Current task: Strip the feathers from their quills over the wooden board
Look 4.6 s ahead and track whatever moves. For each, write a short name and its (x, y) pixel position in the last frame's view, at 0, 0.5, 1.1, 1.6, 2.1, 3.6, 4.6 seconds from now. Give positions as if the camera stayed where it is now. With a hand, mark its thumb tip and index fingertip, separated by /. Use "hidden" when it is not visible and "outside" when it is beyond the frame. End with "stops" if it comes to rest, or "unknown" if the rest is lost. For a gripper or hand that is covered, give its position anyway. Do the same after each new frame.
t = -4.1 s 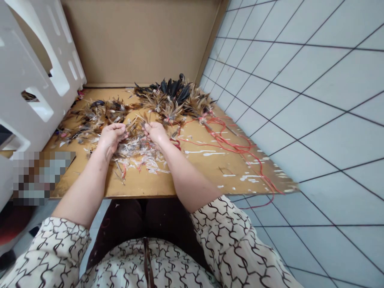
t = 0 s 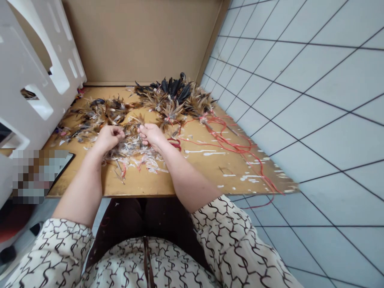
left hand: (124, 137)/(123, 137) (125, 139)/(124, 139) (130, 127)/(126, 128) (139, 129)/(133, 126) (138, 132)/(135, 131) (121, 137)/(120, 137) (123, 127)/(120, 124)

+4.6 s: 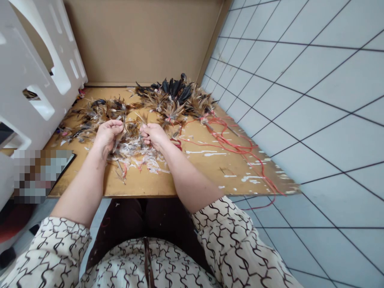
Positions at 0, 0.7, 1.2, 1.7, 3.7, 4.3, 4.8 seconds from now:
small bunch of brown feathers: (143, 120) (144, 120) (143, 121) (141, 122) hidden (140, 123) (137, 125)
left hand: (124, 127)/(121, 124) (132, 147)/(122, 149) (127, 133)/(121, 133) (131, 129)/(127, 131) (134, 125)/(127, 131) (139, 130)/(131, 134) (136, 128)/(129, 133)

